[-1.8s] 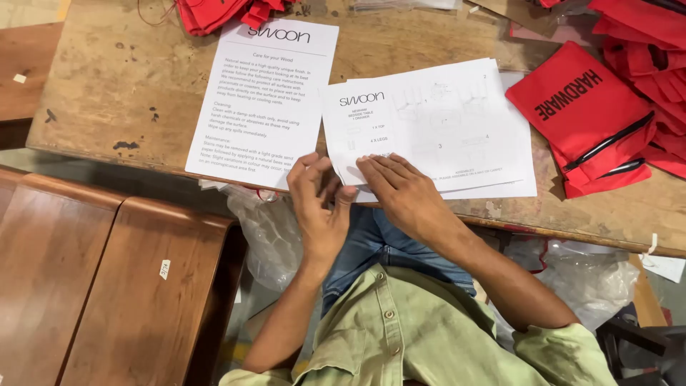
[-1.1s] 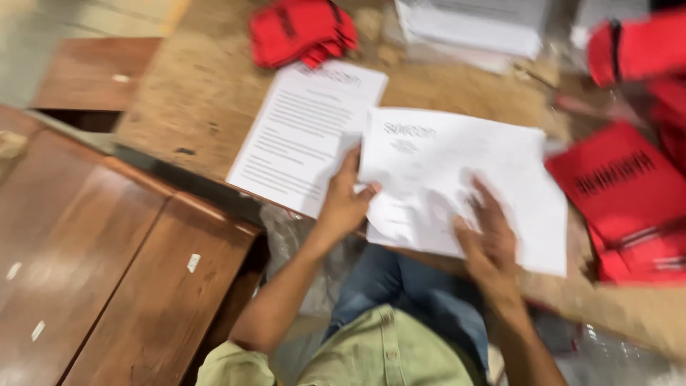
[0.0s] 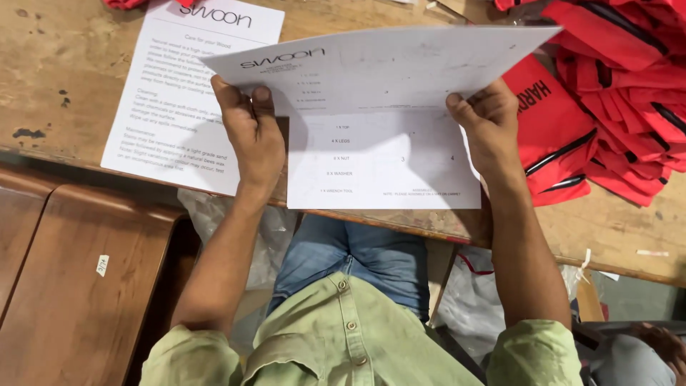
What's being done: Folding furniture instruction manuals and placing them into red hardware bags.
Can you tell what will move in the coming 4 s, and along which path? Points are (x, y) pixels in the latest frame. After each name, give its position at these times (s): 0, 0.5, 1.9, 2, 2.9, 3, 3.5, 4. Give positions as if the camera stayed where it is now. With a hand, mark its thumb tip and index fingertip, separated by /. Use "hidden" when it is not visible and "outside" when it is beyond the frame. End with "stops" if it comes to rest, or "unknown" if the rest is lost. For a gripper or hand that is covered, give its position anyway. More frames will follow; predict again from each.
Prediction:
white instruction manual sheets: (377, 73) (379, 60) (331, 106) (327, 107) (343, 130) (340, 138) (336, 129) (389, 125)
left hand: (261, 88)/(252, 74) (259, 90)/(257, 85) (297, 108)/(316, 109) (296, 106)/(315, 113) (301, 126)/(289, 83) (301, 141)/(308, 101) (303, 136)/(311, 100) (330, 126)/(350, 59)
right hand: (448, 101)/(454, 80) (444, 91)/(447, 75) (379, 153)/(329, 131) (374, 156)/(323, 136) (343, 109)/(338, 75) (344, 109)/(340, 75) (383, 175)/(385, 141) (407, 145)/(400, 141)

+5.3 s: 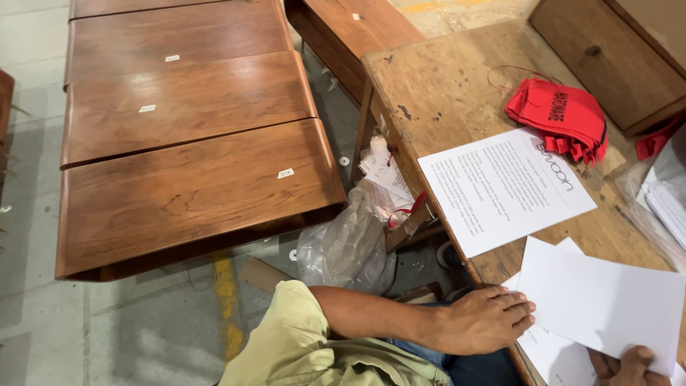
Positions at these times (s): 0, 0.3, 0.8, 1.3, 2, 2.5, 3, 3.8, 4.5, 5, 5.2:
white instruction manual sheets: (600, 302) (599, 294) (550, 278) (561, 277) (569, 273) (564, 274) (568, 274) (561, 272) (534, 278) (540, 256) (538, 267)
left hand: (512, 333)/(529, 316) (513, 331)/(533, 313) (502, 324)/(524, 301) (508, 310)/(533, 310) (525, 303)/(548, 303) (523, 312)/(551, 315) (537, 305)/(591, 315) (544, 310)/(582, 313) (548, 258)/(595, 246) (545, 261)/(581, 223) (553, 257)/(593, 232)
right hand: (644, 336)/(650, 323) (643, 337)/(632, 325) (578, 339)/(573, 298) (568, 335)/(565, 288) (558, 331)/(563, 283) (574, 336)/(593, 290) (589, 368)/(599, 345) (577, 360)/(593, 330) (575, 316)/(581, 313) (537, 273)/(572, 280) (549, 271)/(580, 282)

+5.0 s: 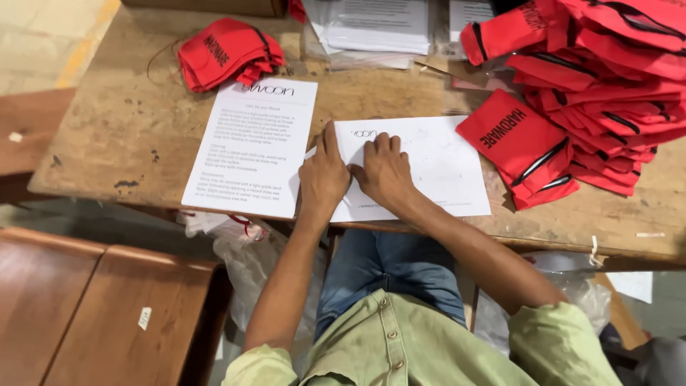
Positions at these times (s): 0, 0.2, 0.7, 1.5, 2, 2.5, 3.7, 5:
white instruction manual sheets: (339, 161) (345, 169) (350, 175) (346, 169) (360, 205) (389, 165) (412, 140) (452, 159)
red hardware bag: (223, 49) (223, 49) (223, 49) (217, 44) (331, 104) (338, 127) (354, 134) (378, 125)
left hand: (343, 161)/(327, 118) (343, 155)/(337, 118) (326, 156)/(330, 153) (321, 159)/(321, 158) (308, 183)/(319, 166) (346, 137)/(346, 135) (400, 145)/(405, 136) (405, 149)/(402, 147)
right hand: (351, 171)/(371, 151) (354, 162)/(375, 147) (332, 68)/(329, 61) (281, 22)/(276, 17) (381, 151)/(370, 139) (430, 143)/(422, 99) (409, 153)/(402, 155) (454, 178)/(468, 155)

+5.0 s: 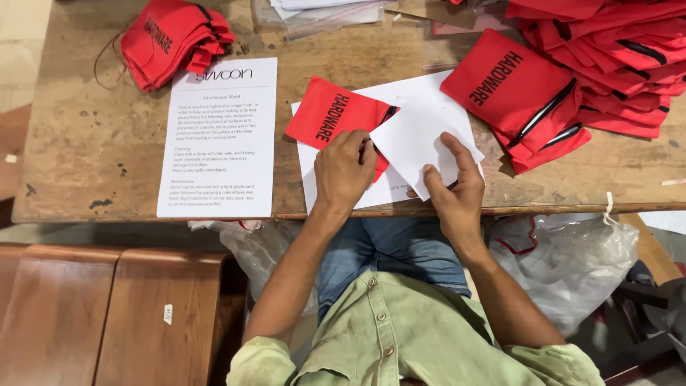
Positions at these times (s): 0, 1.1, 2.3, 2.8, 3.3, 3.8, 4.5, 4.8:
white instruction manual sheets: (423, 145) (416, 153) (399, 178) (393, 162) (395, 164) (402, 167) (420, 160) (419, 165)
red hardware bag: (337, 120) (336, 116) (346, 107) (357, 110) (351, 107) (368, 99) (367, 107) (376, 111)
left hand: (370, 143)/(366, 140) (374, 142)/(368, 144) (389, 128)/(387, 123) (360, 152)/(358, 141) (373, 165)/(361, 144) (385, 154)/(392, 134) (392, 164)/(399, 147) (400, 168)/(403, 152)
right hand: (428, 166)/(441, 136) (417, 171)/(425, 139) (404, 188)/(394, 163) (407, 172)/(403, 151) (408, 170)/(406, 149) (413, 173)/(404, 163) (420, 172)/(418, 169) (418, 184)/(413, 167)

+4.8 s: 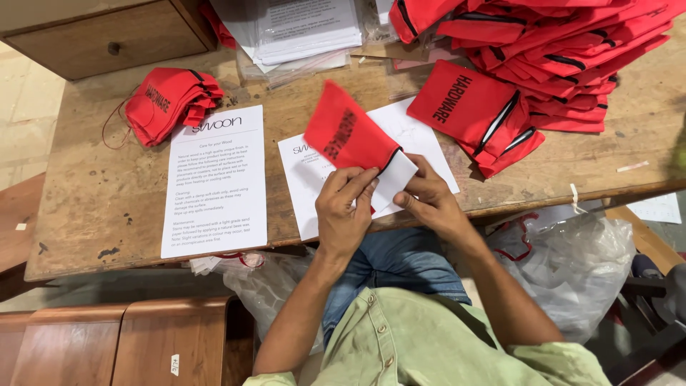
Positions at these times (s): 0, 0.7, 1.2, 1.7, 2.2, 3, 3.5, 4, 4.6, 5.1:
white instruction manual sheets: (394, 177) (404, 161) hidden hidden hidden hidden hidden hidden hidden hidden
red hardware bag: (348, 133) (361, 134) (534, 23) hidden hidden hidden hidden hidden hidden hidden
assembly diagram sheet: (305, 182) (305, 182) (305, 182) (305, 182) (305, 182) (350, 178) (359, 150) (356, 156) (360, 155) (339, 134)
wood care sheet: (214, 182) (214, 182) (214, 182) (214, 182) (214, 182) (214, 182) (214, 182) (214, 182) (224, 203) (277, 196)
left hand: (375, 181)/(376, 166) (375, 184)/(381, 168) (386, 196)/(391, 184) (375, 226)/(376, 195) (328, 226)/(330, 209) (287, 233)/(287, 217) outside (260, 249)/(265, 213) (271, 233)/(256, 224) (285, 255)/(301, 254)
right hand: (395, 194)/(390, 180) (386, 171)/(416, 145) (538, 5)/outside (444, 232)/(418, 192) (402, 283)/(392, 231) (377, 206)/(370, 196) (398, 167)/(408, 151) (399, 172)/(406, 159) (400, 173)/(406, 160) (393, 166)/(395, 159)

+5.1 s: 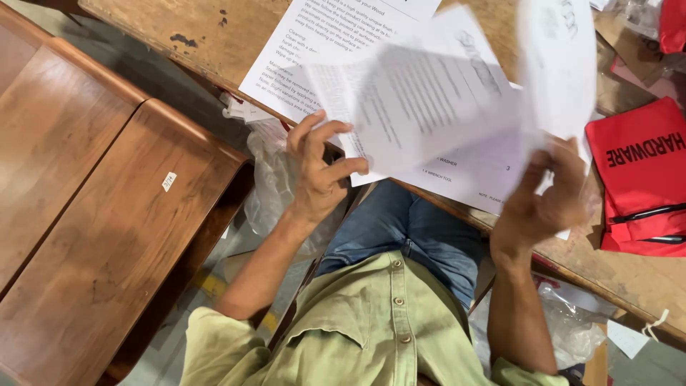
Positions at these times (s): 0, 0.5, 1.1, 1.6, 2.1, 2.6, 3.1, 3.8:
assembly diagram sheet: (557, 80) (414, 112) (411, 117) (411, 120) (411, 117) (413, 108) (353, 118) (377, 129)
wood care sheet: (413, 102) (358, 175) (343, 174) (346, 176) (346, 176) (352, 178) hidden hidden
left hand: (349, 161)/(367, 172) (317, 153)/(316, 137) (310, 144)/(321, 126) (309, 141)/(324, 124) (309, 141)/(324, 124) (339, 146)/(336, 132) (328, 176)/(336, 168) (328, 220)/(344, 197)
right hand: (543, 155)/(555, 150) (406, 167)/(391, 151) (394, 174)/(381, 156) (393, 178)/(379, 159) (394, 177)/(377, 160) (370, 184)/(377, 159) (518, 77)/(569, 17) (500, 116)/(414, 133)

